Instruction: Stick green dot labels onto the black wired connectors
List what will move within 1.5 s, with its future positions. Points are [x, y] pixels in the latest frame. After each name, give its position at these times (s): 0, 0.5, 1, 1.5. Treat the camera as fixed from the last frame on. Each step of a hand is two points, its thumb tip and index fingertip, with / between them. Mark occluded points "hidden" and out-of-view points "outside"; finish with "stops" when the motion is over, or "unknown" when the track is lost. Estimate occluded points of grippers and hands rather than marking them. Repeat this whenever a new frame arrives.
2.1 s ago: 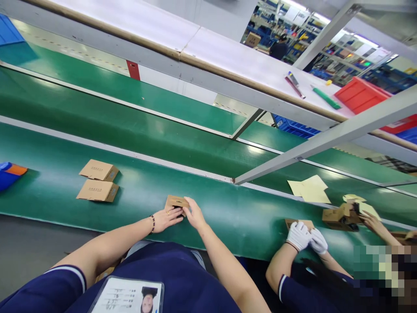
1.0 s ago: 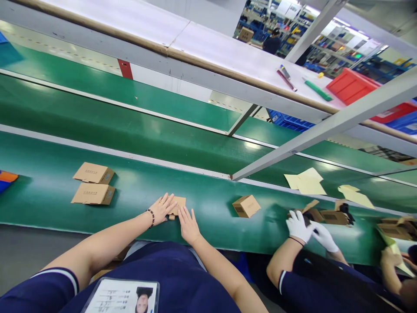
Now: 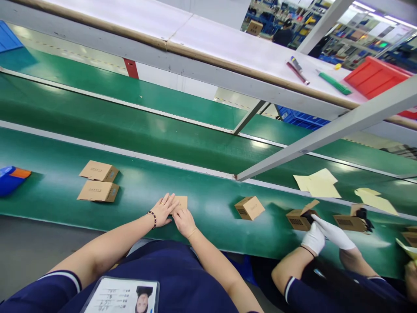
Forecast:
left hand: [169, 220]/[178, 202] [169, 219]/[178, 202] [170, 216]/[174, 196] [115, 184]/[95, 172]
right hand: [175, 216]/[174, 214] [176, 218]/[174, 215] [176, 215]/[176, 195] [182, 217]/[185, 197]

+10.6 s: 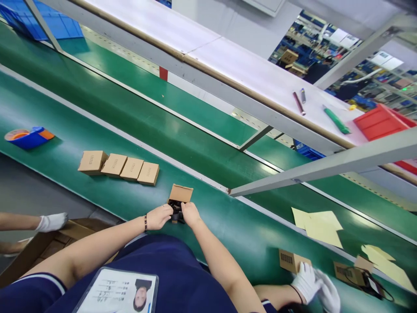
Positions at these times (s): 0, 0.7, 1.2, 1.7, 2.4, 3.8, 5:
left hand: [170, 216]/[173, 216] [179, 216]/[182, 212] [171, 212]/[171, 196] [172, 211]/[178, 199] [171, 221]/[182, 212] [165, 219]/[175, 219] [175, 218]/[186, 206]
right hand: [182, 210]/[181, 207] [189, 225]/[188, 220] [188, 220]/[187, 218] [187, 215]/[186, 208] [183, 214]/[186, 209] [182, 215]/[189, 205] [183, 221]/[186, 208]

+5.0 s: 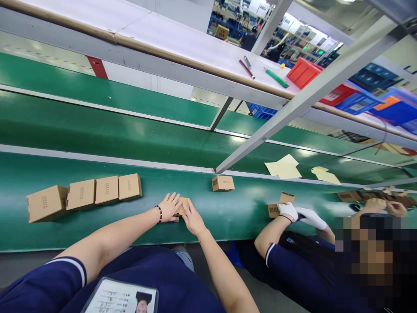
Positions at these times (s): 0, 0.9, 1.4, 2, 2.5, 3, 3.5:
left hand: [176, 218]/[182, 202] [171, 217]/[181, 202] [171, 218]/[181, 202] [166, 223]/[181, 203] [171, 222]/[181, 200] [173, 219]/[181, 200] [173, 217]/[181, 201]
right hand: [184, 216]/[183, 203] [183, 216]/[183, 203] [183, 216]/[181, 204] [182, 218]/[181, 205] [177, 218]/[174, 212] [176, 218]/[175, 216] [177, 216]/[177, 209]

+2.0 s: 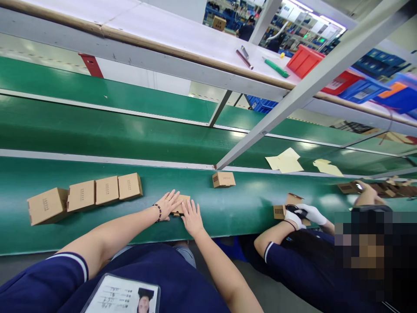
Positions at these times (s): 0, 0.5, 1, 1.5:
left hand: [168, 221]/[182, 201] [173, 220]/[182, 198] [175, 217]/[182, 198] [175, 215]/[182, 199]
right hand: [183, 216]/[182, 202] [178, 216]/[176, 210] [177, 215]/[176, 214] [178, 214]/[179, 207]

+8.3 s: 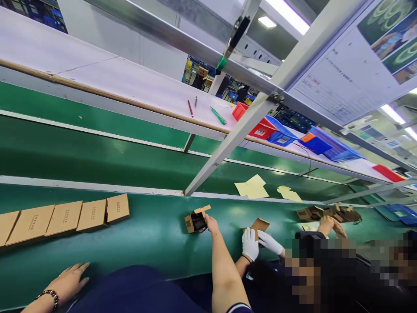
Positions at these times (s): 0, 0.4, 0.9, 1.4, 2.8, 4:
small brown cardboard box: [197, 221] [156, 235] [145, 238] [147, 240] [147, 233] [147, 235]
left hand: [84, 278]/[89, 264] [135, 253]/[142, 241] [140, 263]/[140, 245] [146, 258]/[148, 247] [144, 235]/[145, 235] [140, 239]/[142, 238]
right hand: [208, 213]/[208, 215] [169, 228]/[168, 226] [153, 242]/[152, 240] [159, 237]/[154, 236] [158, 242]/[160, 233] [156, 247]/[153, 246]

